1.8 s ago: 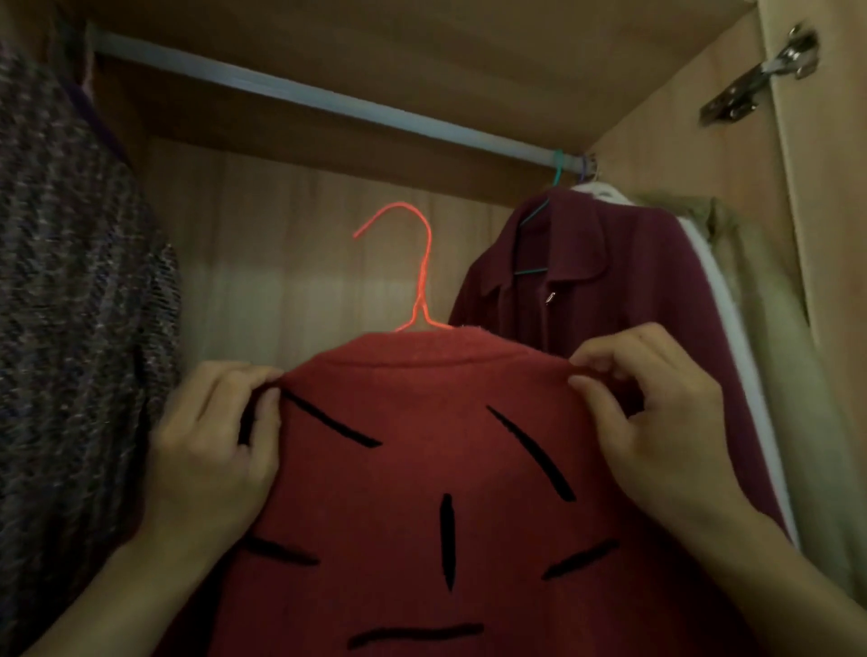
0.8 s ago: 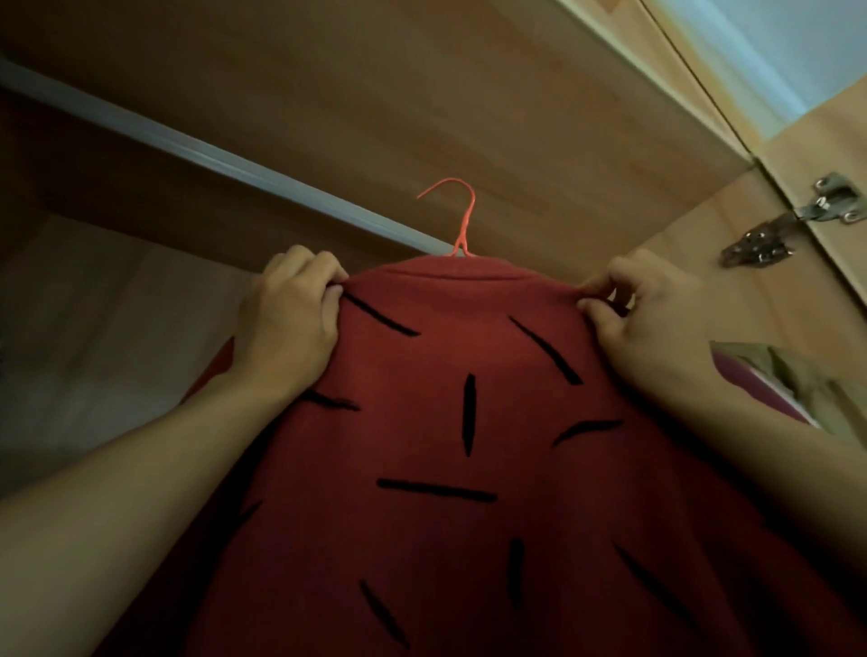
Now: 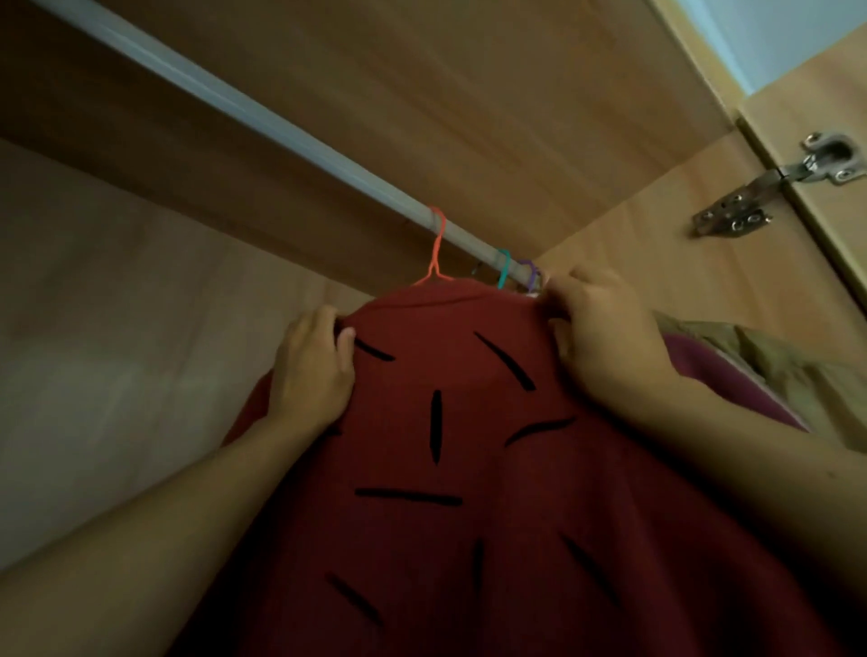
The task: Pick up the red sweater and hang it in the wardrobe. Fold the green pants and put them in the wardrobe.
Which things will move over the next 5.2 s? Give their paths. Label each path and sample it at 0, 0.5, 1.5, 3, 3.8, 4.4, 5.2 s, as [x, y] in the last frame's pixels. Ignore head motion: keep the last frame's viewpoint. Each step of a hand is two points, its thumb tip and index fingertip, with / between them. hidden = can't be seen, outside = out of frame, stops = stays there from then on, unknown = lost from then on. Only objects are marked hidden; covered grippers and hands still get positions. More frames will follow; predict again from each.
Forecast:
red sweater with black dashes on an orange hanger: [447, 494] [535, 546] outside hidden hidden hidden hidden
left hand: [345, 331]/[338, 328] [479, 387]/[431, 350] [403, 635]/[379, 535] unknown
right hand: [563, 320]/[547, 303] [560, 492]/[538, 362] outside/[545, 547] unknown

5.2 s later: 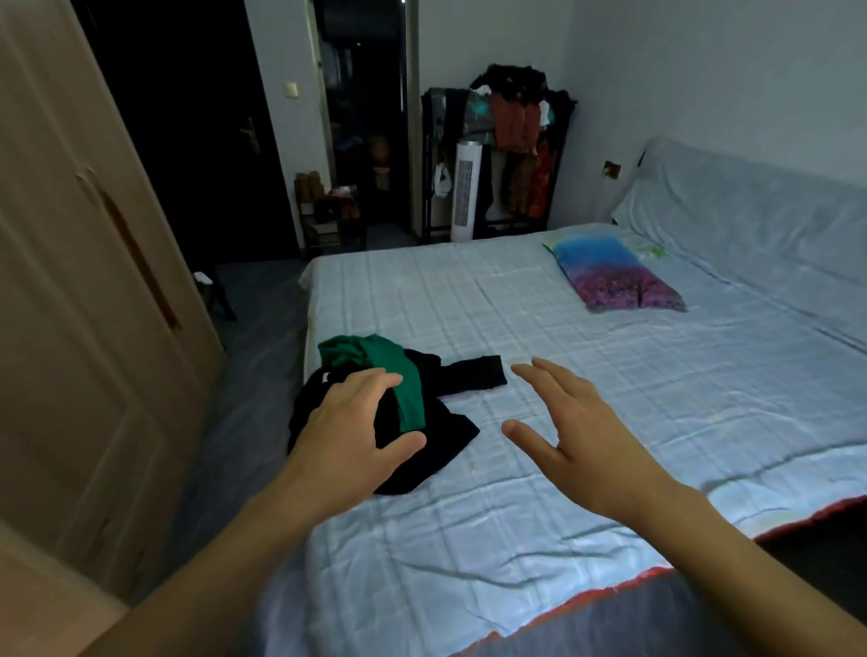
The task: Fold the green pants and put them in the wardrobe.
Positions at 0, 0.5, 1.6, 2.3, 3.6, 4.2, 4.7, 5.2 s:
green pants: [386, 362] [386, 362] [386, 362] [386, 362] [383, 310] [421, 303] [493, 309] [509, 314]
left hand: [424, 430]/[402, 372] [403, 358]/[384, 324] [398, 325]/[381, 322] [371, 336]/[364, 334] [368, 277]/[370, 277] [413, 224]/[417, 222] [448, 223]/[450, 226] [470, 231]/[475, 232]
right hand: [506, 419]/[514, 361] [466, 356]/[477, 321] [447, 320]/[443, 299] [387, 331]/[384, 323] [377, 302]/[373, 283] [436, 298]/[436, 298] [520, 266]/[520, 271] [558, 308]/[566, 312]

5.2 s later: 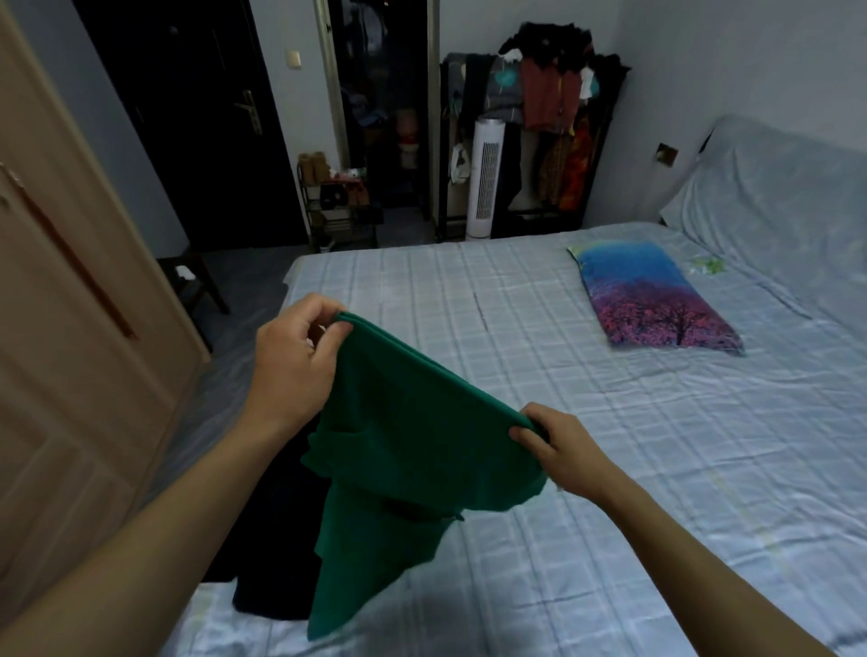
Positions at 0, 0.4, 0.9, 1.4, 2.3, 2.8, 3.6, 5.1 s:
green pants: [413, 454] [445, 455] [490, 503] [455, 471] [455, 479] [431, 456] [403, 531] [444, 510]
left hand: [342, 319]/[348, 323] [348, 376]/[357, 368] [497, 415]/[500, 390] [456, 371]/[459, 371] [453, 342]/[462, 340] [430, 307]/[433, 300] [359, 452]/[364, 437] [524, 513]/[523, 519]
right hand: [512, 430]/[523, 442] [509, 404]/[509, 403] [492, 405]/[500, 400] [488, 420]/[496, 409] [476, 376]/[470, 362] [459, 391]/[466, 386] [467, 474]/[471, 474] [552, 567]/[555, 561]

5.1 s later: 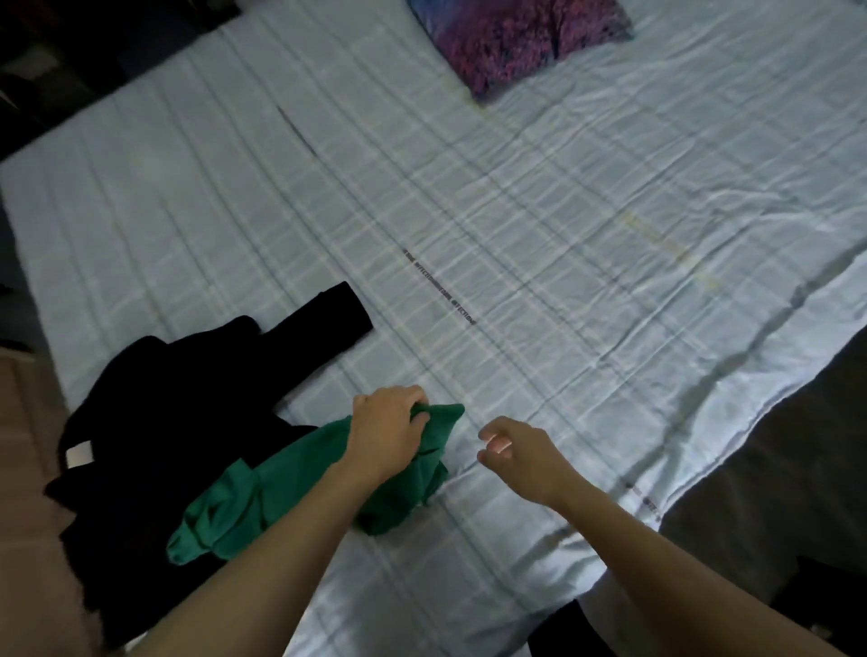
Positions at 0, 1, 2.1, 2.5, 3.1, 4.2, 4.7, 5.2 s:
green pants: [318, 471] outside outside outside hidden outside outside outside
left hand: [425, 406]/[425, 414] outside unknown
right hand: [478, 451]/[480, 437] outside [222, 512]/[183, 505] [273, 444]/[246, 473] unknown

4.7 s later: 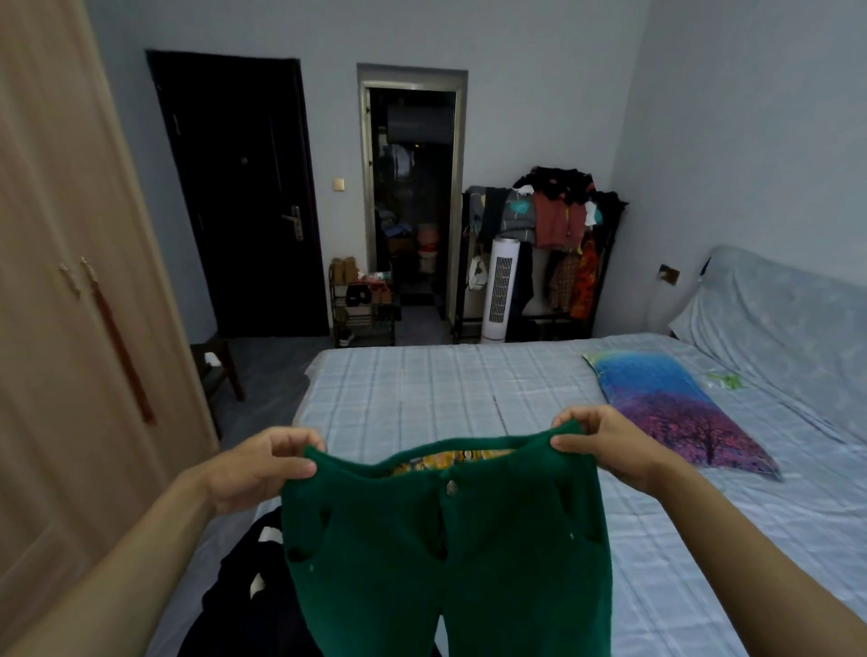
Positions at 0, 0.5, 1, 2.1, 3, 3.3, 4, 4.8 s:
green pants: [447, 555] [434, 555] [467, 587] [490, 567] outside outside [753, 428] outside
left hand: [321, 469]/[322, 463] [419, 434]/[406, 433] [445, 467]/[471, 458] [478, 436]/[486, 412] outside outside [658, 320]/[669, 316] outside
right hand: [550, 444]/[552, 438] [465, 440]/[476, 441] [463, 465]/[466, 449] [595, 422]/[596, 401] outside outside [811, 329]/[833, 321] outside

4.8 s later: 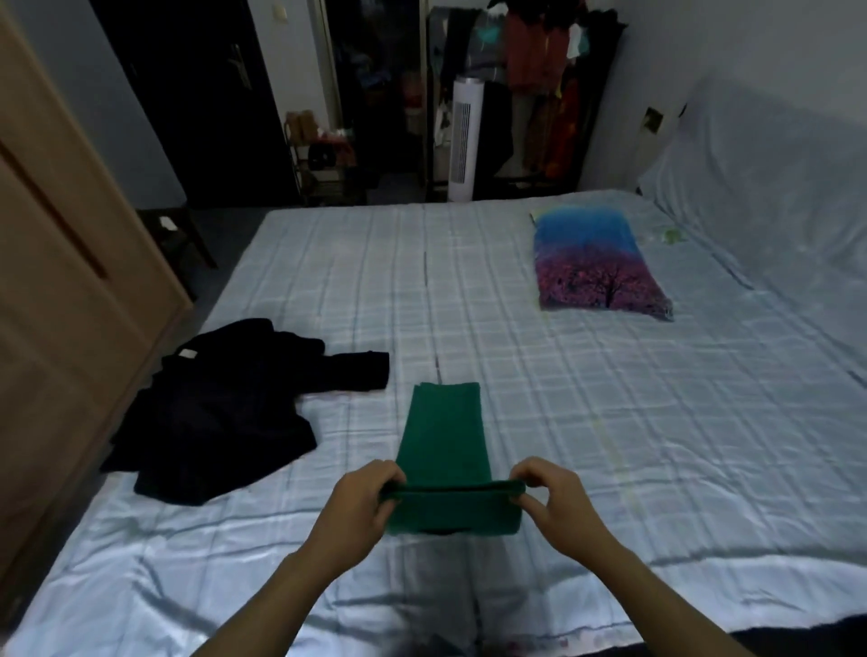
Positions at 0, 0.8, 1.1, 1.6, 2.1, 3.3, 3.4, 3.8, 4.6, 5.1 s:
green pants: [447, 467] [433, 411] [436, 414] [441, 446] [441, 446] [438, 478] [437, 470] [442, 447] stops
left hand: [391, 500]/[404, 493] [400, 377]/[404, 369] [413, 364]/[416, 356] [434, 433]/[428, 416] [434, 442]/[428, 418] [371, 554]/[390, 538] [374, 537]/[389, 521] [383, 456]/[399, 440] [434, 447]/[432, 430] [406, 486]/[421, 457]
right hand: [517, 494]/[512, 488] [483, 381]/[478, 371] [480, 373]/[484, 363] [447, 437]/[456, 412] [447, 445]/[457, 418] [483, 545]/[472, 535] [482, 533]/[474, 520] [489, 453]/[480, 445] [454, 457]/[458, 438] [476, 494]/[464, 462]

